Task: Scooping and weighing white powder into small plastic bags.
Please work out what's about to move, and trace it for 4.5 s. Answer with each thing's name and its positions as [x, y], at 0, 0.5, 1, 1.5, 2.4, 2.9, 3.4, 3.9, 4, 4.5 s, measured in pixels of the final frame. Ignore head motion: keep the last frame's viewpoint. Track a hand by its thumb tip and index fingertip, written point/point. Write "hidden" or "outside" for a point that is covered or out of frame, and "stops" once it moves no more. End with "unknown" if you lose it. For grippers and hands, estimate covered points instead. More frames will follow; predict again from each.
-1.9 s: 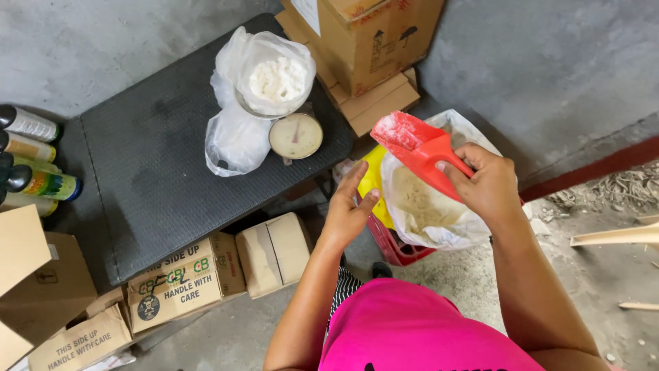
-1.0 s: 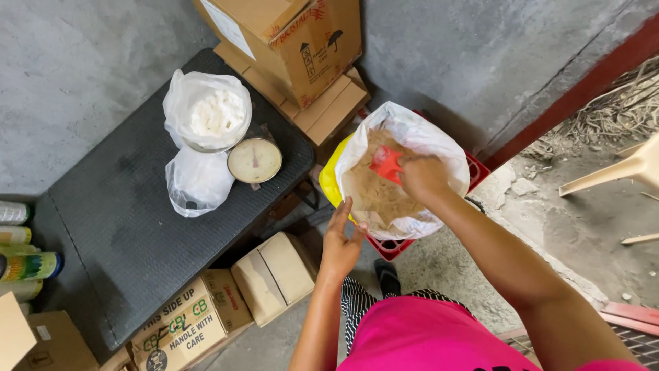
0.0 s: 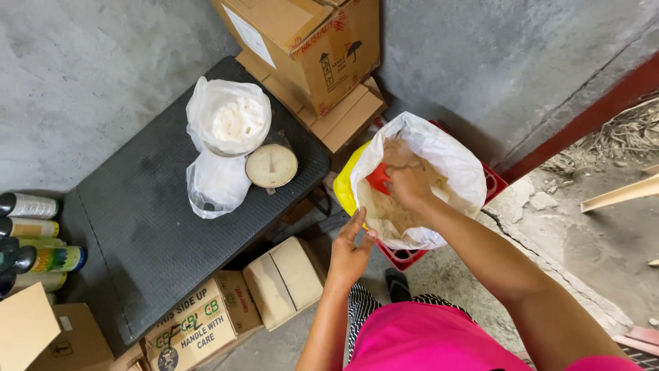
red plastic scoop: [380, 178] [402, 189] [418, 191] [350, 163] [241, 113] [253, 90] [231, 106] [284, 113] [301, 120] [364, 136]
left hand: [373, 232]/[363, 209] [373, 231]/[364, 209] [367, 221]/[350, 195] [305, 199]/[287, 175] [249, 158]/[233, 143] [247, 154]/[235, 147] [243, 158]/[233, 150] [270, 168]/[254, 155] [290, 173]/[274, 157] [345, 184]/[322, 163]
right hand: [389, 186]/[391, 179] [415, 198]/[421, 189] [443, 205]/[449, 199] [377, 171]/[382, 162] [253, 112]/[254, 104] [234, 118]/[239, 120] [245, 104]/[248, 106] [303, 123]/[313, 119] [320, 129]/[327, 128] [383, 146]/[391, 146]

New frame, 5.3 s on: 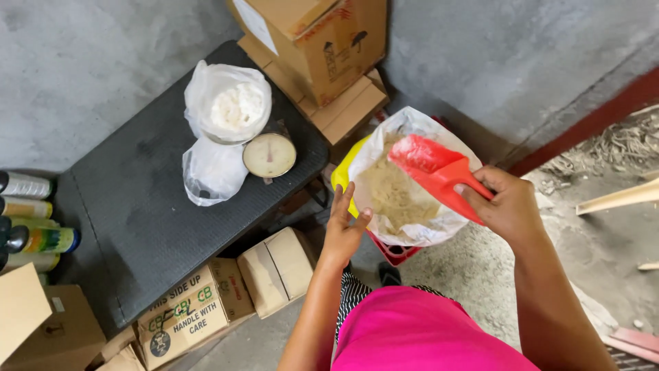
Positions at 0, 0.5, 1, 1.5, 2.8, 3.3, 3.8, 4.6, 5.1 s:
red plastic scoop: [437, 172] [403, 177] [388, 159] [381, 167] [405, 180] [323, 132] [253, 109] [219, 97] [274, 106]
left hand: [370, 211]/[352, 183] [372, 227]/[357, 200] [368, 226]/[358, 201] [367, 225]/[359, 201] [344, 208]/[332, 184] [277, 182]/[254, 163] [249, 154]/[230, 139] [248, 149]/[229, 132] [255, 147]/[227, 127]
right hand: [461, 188]/[473, 185] [415, 187]/[419, 176] [401, 169]/[402, 166] [389, 173]/[394, 170] [434, 191]/[438, 182] [348, 135]/[356, 125] [270, 110]/[269, 98] [233, 100]/[234, 97] [294, 116]/[300, 113]

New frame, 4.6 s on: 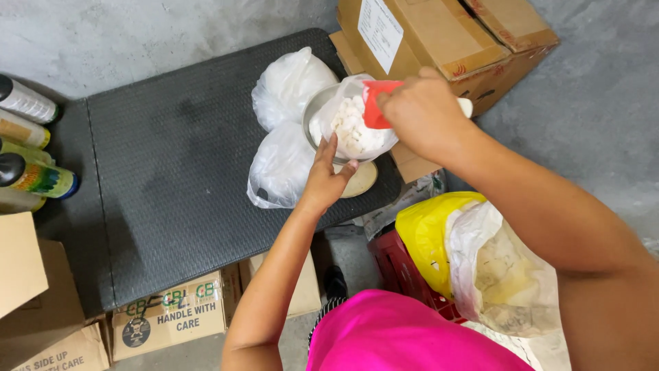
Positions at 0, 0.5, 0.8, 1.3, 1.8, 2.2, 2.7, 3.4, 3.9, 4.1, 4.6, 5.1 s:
red plastic scoop: [378, 104] [432, 138] [487, 159] [579, 251] [496, 264] [473, 245] [465, 242] [522, 271] [559, 279] [556, 256] [457, 174] [394, 119]
left hand: [356, 163]/[333, 134] [375, 167]/[348, 132] [421, 187]/[397, 139] [470, 249]/[460, 207] [467, 281]/[460, 248] [465, 284]/[454, 253] [475, 292]/[468, 261] [475, 289]/[468, 255] [469, 267]/[459, 232] [449, 247]/[436, 209] [366, 180]/[349, 149] [358, 166]/[339, 138]
right hand: [395, 114]/[396, 111] [454, 158]/[463, 158] [509, 182]/[522, 187] [602, 278]/[614, 280] [511, 280]/[515, 269] [486, 259]/[490, 251] [473, 258]/[478, 250] [540, 293]/[546, 286] [592, 309]/[599, 305] [590, 284]/[596, 277] [488, 189]/[496, 183] [413, 126]/[414, 114]

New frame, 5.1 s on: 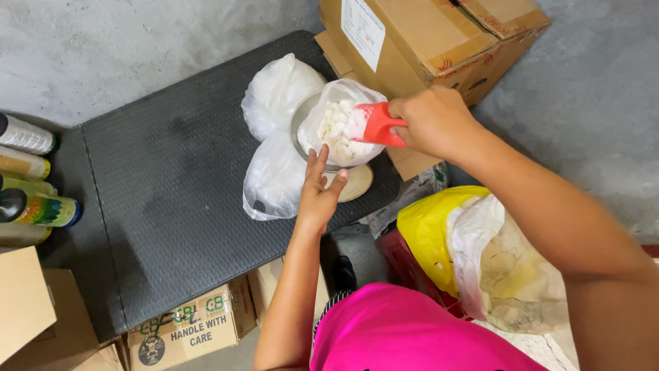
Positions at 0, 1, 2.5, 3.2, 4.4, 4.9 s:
red plastic scoop: [376, 124] [391, 99] [513, 256] [479, 243] [480, 250] [486, 248]
left hand: [345, 172]/[325, 145] [330, 182]/[311, 152] [476, 284]/[475, 252] [473, 285]/[459, 252] [475, 292]/[462, 258] [470, 291]/[460, 259]
right hand: [396, 130]/[396, 117] [418, 117]/[428, 102] [526, 270]/[531, 261] [493, 262]/[494, 256] [493, 266]/[494, 252] [496, 263]/[500, 254]

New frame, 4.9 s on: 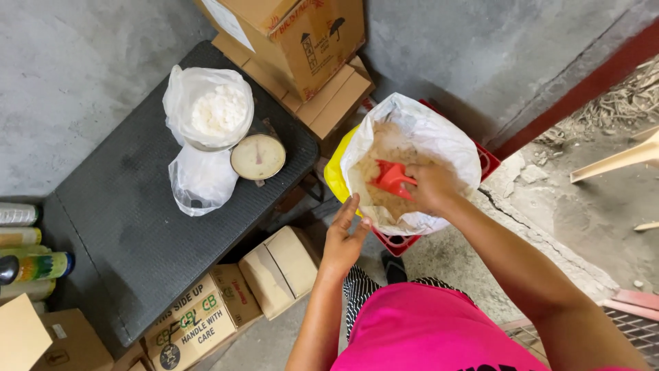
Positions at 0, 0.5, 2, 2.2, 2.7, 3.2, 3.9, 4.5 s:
red plastic scoop: [391, 178] [422, 169] [213, 111] [229, 69] [200, 97] [322, 107] [421, 162] [405, 188]
left hand: [369, 220]/[356, 196] [361, 204]/[349, 179] [229, 152]/[216, 141] [227, 154]/[212, 140] [209, 172]/[193, 157] [312, 171]/[296, 146] [353, 191]/[338, 165] [369, 217]/[350, 191]
right hand: [404, 188]/[407, 178] [450, 179]/[457, 167] [221, 104]/[228, 103] [218, 108]/[223, 106] [228, 100]/[225, 92] [349, 117]/[357, 113] [442, 166]/[450, 155] [425, 180]/[423, 167]

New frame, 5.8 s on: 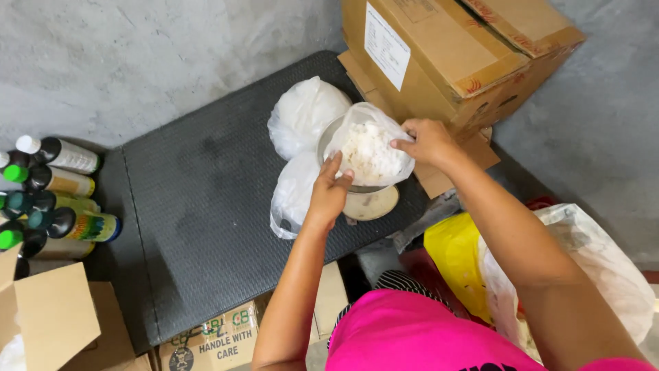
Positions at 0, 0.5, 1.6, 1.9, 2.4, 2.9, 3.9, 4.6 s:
small plastic bag of white powder: [368, 148] [370, 145] [375, 152] [372, 160] [371, 153] [368, 168] stops
left hand: [351, 171]/[341, 153] [319, 160]/[332, 148] [325, 175]/[325, 155] [328, 183]/[288, 154] [381, 159]/[340, 111] [336, 146]/[354, 159] [354, 149]/[359, 145] [356, 152]/[357, 154]
right hand: [394, 145]/[402, 131] [400, 121]/[406, 121] [430, 123]/[435, 122] [437, 133]/[437, 115] [386, 139]/[383, 128] [376, 133]/[374, 132] [367, 156]/[364, 153] [367, 155]/[372, 147]

